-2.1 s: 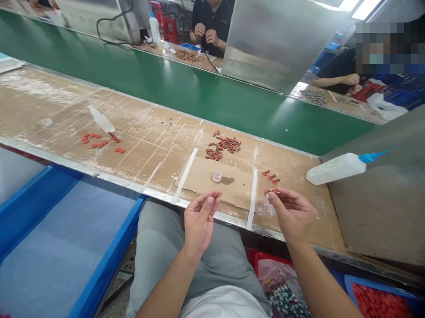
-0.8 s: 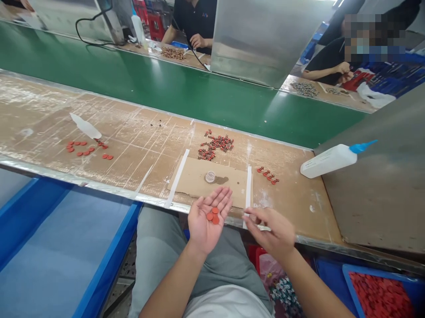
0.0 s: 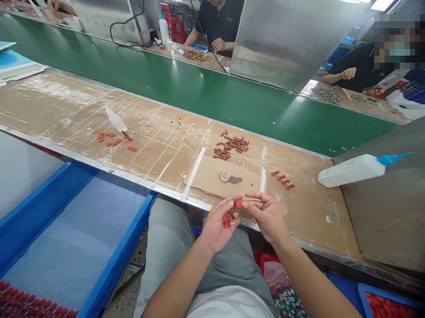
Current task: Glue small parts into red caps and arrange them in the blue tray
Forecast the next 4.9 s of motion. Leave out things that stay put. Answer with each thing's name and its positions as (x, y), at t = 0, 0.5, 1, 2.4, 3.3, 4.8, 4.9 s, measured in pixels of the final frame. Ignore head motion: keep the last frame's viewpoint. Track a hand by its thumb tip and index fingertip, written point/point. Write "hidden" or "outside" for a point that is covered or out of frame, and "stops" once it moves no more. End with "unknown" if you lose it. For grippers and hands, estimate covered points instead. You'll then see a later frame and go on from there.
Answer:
red round cap: (238, 204) (229, 197) (219, 192) stops
small red and black figure: hidden hidden (242, 149) (245, 167) (232, 170) (245, 170) (244, 173)
red round cap: (226, 219) (223, 218) (213, 212) stops
left hand: (233, 202)/(239, 197) (229, 200)/(230, 194) (217, 194)/(217, 188) (213, 191)/(212, 185) (214, 192)/(215, 186) stops
right hand: (244, 203)/(246, 196) (240, 192)/(241, 188) (240, 152)/(238, 151) (240, 170)/(240, 165) (232, 172)/(232, 168) (246, 168)/(246, 167) (245, 172)/(245, 172)

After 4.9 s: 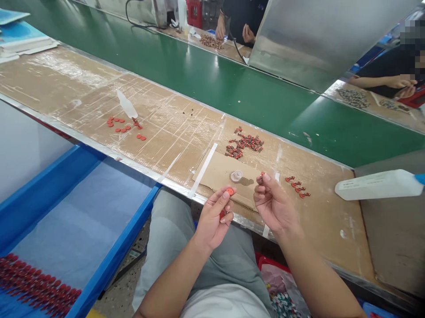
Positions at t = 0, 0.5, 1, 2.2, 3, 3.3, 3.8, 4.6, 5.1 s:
red round cap: (230, 191) (238, 201) (238, 202) (236, 204) (240, 206) (241, 207) (242, 206) (242, 206) (246, 208)
small red and black figure: (262, 177) (251, 196) (248, 199) (244, 201) (248, 206) (250, 205) (251, 205) (250, 205) (255, 207)
left hand: (228, 193)/(230, 188) (237, 204)/(239, 196) (237, 205)/(238, 197) (235, 206)/(237, 201) (240, 211)/(239, 202) (244, 213)/(240, 202) (245, 212)/(241, 202) (243, 209)/(240, 205) (247, 212)/(245, 209)
right hand: (264, 177)/(263, 176) (253, 202)/(258, 192) (248, 205)/(255, 195) (242, 207)/(247, 200) (247, 212)/(254, 206) (248, 213)/(255, 203) (248, 212)/(255, 203) (248, 212)/(255, 203) (250, 212)/(259, 202)

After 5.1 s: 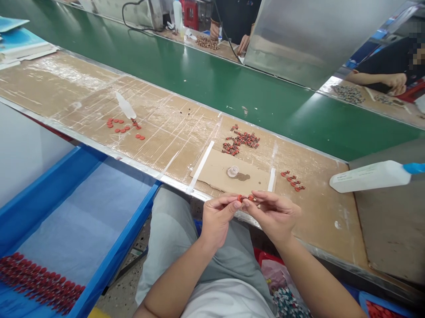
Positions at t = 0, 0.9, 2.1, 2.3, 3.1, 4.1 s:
red round cap: (240, 199) (243, 200) (246, 198) (246, 198) (312, 197) (305, 192)
small red and black figure: (248, 198) (251, 200) (254, 196) (254, 196) (320, 198) (309, 192)
left hand: (241, 202)/(239, 200) (244, 205)/(241, 201) (248, 206)/(245, 199) (247, 207)/(245, 201) (239, 199)/(235, 194) (227, 190)/(236, 191)
right hand: (244, 203)/(252, 193) (246, 205)/(252, 198) (249, 200)/(256, 192) (249, 200)/(255, 193) (314, 198)/(321, 195) (324, 206)/(331, 200)

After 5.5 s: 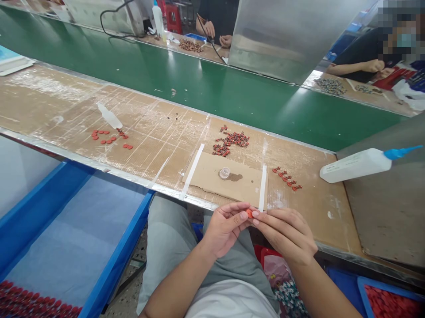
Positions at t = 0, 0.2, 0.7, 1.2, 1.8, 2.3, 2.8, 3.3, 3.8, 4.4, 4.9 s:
red round cap: (250, 214) (249, 213) (231, 198) (213, 189) (214, 189) (215, 188) (216, 186) (214, 187) (213, 187) (215, 188) (219, 193)
small red and black figure: hidden hidden hidden (249, 144) (247, 151) (246, 158) (241, 164) (229, 168) (229, 169) (235, 171) (226, 190)
left hand: (248, 214)/(248, 206) (248, 215)/(246, 204) (229, 200)/(229, 194) (210, 189)/(211, 185) (211, 190)/(212, 185) (211, 190)/(211, 184) (214, 191)/(213, 184) (213, 191)/(212, 183) (212, 190)/(212, 184) (213, 190)/(214, 185) (216, 195)/(219, 189)

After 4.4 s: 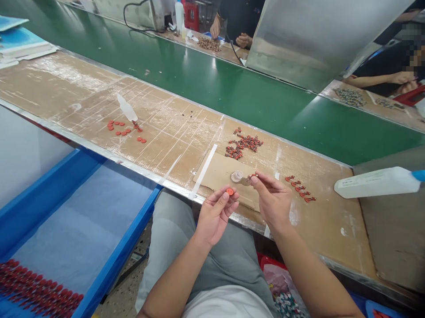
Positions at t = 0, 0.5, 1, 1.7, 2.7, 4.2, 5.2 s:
red round cap: (230, 192) (234, 198) (235, 198) (234, 199) (236, 201) (238, 204) (240, 202)
small red and black figure: (252, 177) (243, 196) (243, 196) (242, 197) (243, 200) (247, 202) (248, 198)
left hand: (228, 194)/(229, 188) (232, 199)/(234, 193) (232, 199)/(234, 193) (231, 200)/(233, 194) (235, 204)/(234, 196) (239, 207)/(236, 204) (243, 211)/(238, 204)
right hand: (252, 180)/(255, 173) (245, 203)/(249, 195) (244, 204)/(248, 197) (243, 204)/(246, 198) (244, 207)/(248, 200) (244, 207)/(249, 199) (246, 204)/(251, 196)

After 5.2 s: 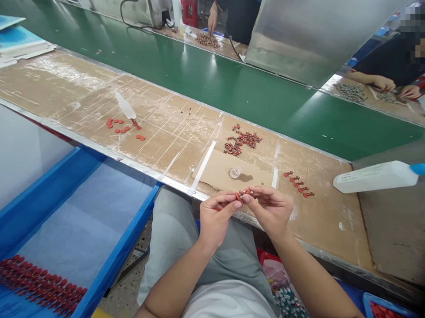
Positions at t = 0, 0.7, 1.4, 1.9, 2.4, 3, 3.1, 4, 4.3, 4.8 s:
red round cap: (238, 196) (239, 197) (294, 198) (314, 199) stops
small red and black figure: (246, 192) (248, 193) (302, 199) (321, 201) (319, 198) stops
red round cap: hidden hidden hidden hidden (228, 209) (235, 218) (235, 218) (248, 203) (240, 195) (229, 187)
left hand: (241, 205)/(235, 198) (241, 205)/(236, 200) (235, 197)/(233, 194) (237, 194)/(238, 193) (226, 189)/(238, 186) (232, 195)/(254, 198) (234, 195)/(255, 199) (249, 205)/(252, 197) (240, 198)/(242, 191) (228, 189)/(229, 182)
right hand: (244, 198)/(249, 190) (244, 198)/(250, 191) (298, 201)/(305, 198) (317, 200)/(321, 199) (336, 207)/(343, 203) (237, 225)/(234, 213) (237, 223)/(233, 212) (253, 202)/(256, 197) (243, 196)/(245, 191) (254, 144)/(257, 143)

